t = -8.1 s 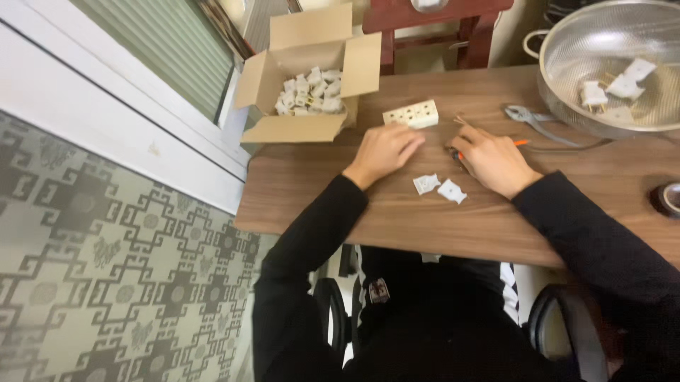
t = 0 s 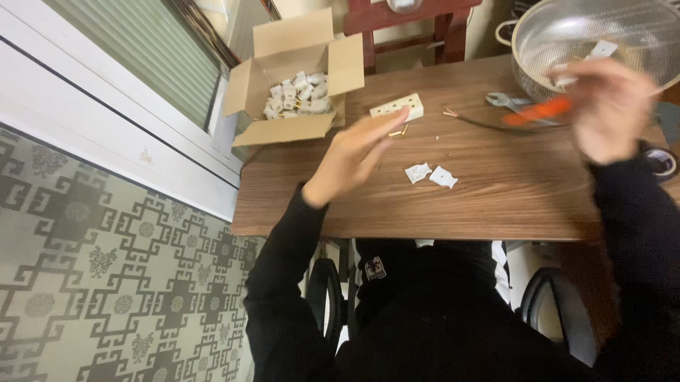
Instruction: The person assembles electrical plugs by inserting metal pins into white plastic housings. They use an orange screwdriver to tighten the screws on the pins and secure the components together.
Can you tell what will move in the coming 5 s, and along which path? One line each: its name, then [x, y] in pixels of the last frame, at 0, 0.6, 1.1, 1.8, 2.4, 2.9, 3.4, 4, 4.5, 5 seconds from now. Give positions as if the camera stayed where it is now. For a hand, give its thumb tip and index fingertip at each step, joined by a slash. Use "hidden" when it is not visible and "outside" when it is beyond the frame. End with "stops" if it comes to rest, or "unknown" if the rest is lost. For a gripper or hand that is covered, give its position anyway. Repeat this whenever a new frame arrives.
orange screwdriver: [540, 110] [494, 107] [465, 106] [458, 124] [469, 94] [444, 95] [448, 100] [445, 107] [442, 109] [443, 114]
brass plug pin: [405, 129] [405, 129] [405, 129] [410, 122] [414, 115] [400, 104] [394, 99] [400, 104] stops
left hand: [383, 142]/[404, 116] [387, 120]/[416, 116] [397, 131]/[397, 122] [409, 134]/[404, 133] [410, 116]/[413, 114] [401, 110]/[393, 105] [394, 105]/[385, 86] [397, 109]/[398, 98] stops

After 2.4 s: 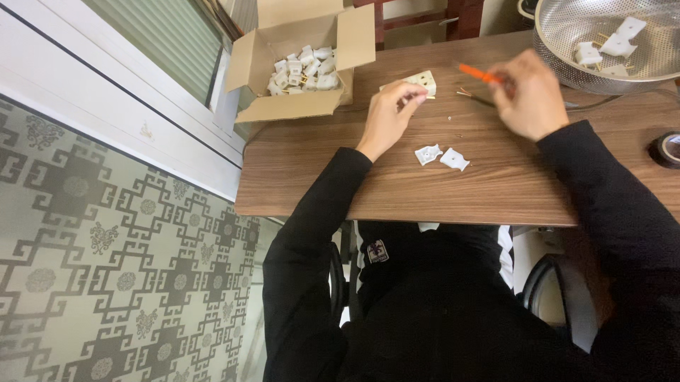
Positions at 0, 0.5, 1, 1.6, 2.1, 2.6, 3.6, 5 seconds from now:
orange screwdriver: [486, 76] [461, 76] [465, 81] [462, 88] [458, 91] [459, 96] stops
brass plug pin: [428, 97] [414, 84] [409, 78] [415, 84] [415, 86] [416, 88] [420, 97] [419, 94]
left hand: [422, 98]/[426, 96] [415, 90]/[406, 85] [407, 85]/[399, 64] [411, 89]/[412, 78] [412, 89]/[415, 82] [413, 93]/[415, 82] [420, 98]/[423, 89] [419, 96]/[421, 89]
right hand: [493, 85]/[488, 75] [467, 82]/[464, 72] [469, 81]/[466, 76] [463, 88]/[461, 84] [460, 91]/[456, 84] [455, 102]/[452, 88] [459, 104]/[472, 98] [457, 103]/[462, 93]

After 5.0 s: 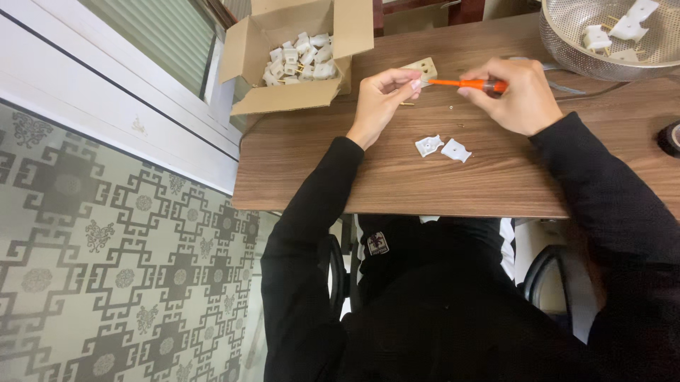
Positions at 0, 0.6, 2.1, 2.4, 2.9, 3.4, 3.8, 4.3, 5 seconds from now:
orange screwdriver: [465, 84] [467, 84] [506, 57] [491, 60] [467, 84] [471, 82] [467, 83] stops
brass plug pin: [420, 82] [420, 83] [431, 118] stops
brass plug pin: [407, 104] [407, 104] [409, 104] [411, 99] [421, 85] stops
left hand: [420, 83]/[422, 76] [419, 84]/[422, 79] [408, 106]/[406, 100] [405, 99]/[404, 100] [419, 88]/[426, 80] [421, 88]/[427, 75] [421, 88]/[424, 73] [421, 86]/[420, 79] [418, 84]/[415, 79]
right hand: [460, 90]/[465, 79] [461, 84]/[462, 82] [496, 54]/[506, 55] [489, 58]/[494, 60] [461, 87]/[460, 80] [462, 86]/[461, 78] [460, 86]/[459, 77] [460, 88]/[459, 76] [457, 92]/[461, 80]

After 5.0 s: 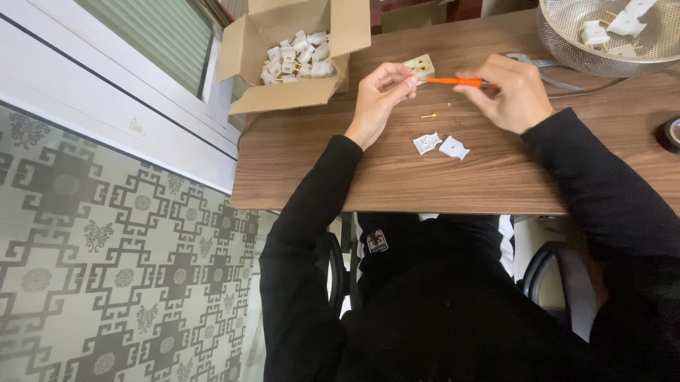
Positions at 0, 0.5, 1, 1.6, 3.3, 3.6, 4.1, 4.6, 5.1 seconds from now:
orange screwdriver: [461, 82] [463, 82] [462, 82] [484, 66] [500, 77] stops
brass plug pin: [415, 82] [417, 82] [418, 81] [410, 72] [422, 91] [416, 96] [416, 94] [432, 94] [437, 95]
white plug housing half: [454, 149] [454, 149] [454, 149] [454, 149] [454, 149] [454, 149] [472, 153] [504, 143] [504, 143]
left hand: [416, 81]/[413, 76] [418, 82]/[410, 83] [418, 80]/[408, 83] [415, 74]/[411, 65] [423, 83]/[425, 78] [418, 86]/[420, 82] [419, 84]/[420, 73] [431, 91]/[429, 68] [433, 90]/[435, 71]
right hand: [455, 88]/[459, 76] [457, 86]/[461, 78] [457, 81]/[461, 87] [482, 71]/[490, 66] [570, 353]/[505, 354] [445, 208]/[403, 207] [485, 155]/[480, 158] [435, 103]/[432, 93] [443, 99]/[440, 95]

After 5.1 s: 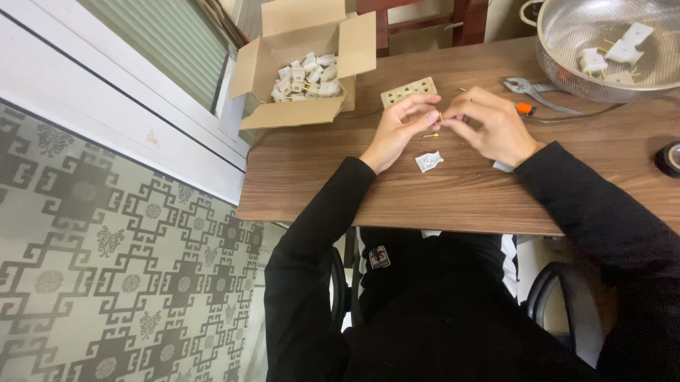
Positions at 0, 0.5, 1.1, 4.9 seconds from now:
white plug housing half: [503, 166] [503, 166] [503, 166] [469, 104]
left hand: [437, 113]/[438, 96] [440, 119]/[444, 108] [446, 133]/[453, 123] [453, 101]/[463, 112]
right hand: [446, 121]/[443, 118] [447, 122]/[448, 119] [471, 90]/[474, 91] unknown

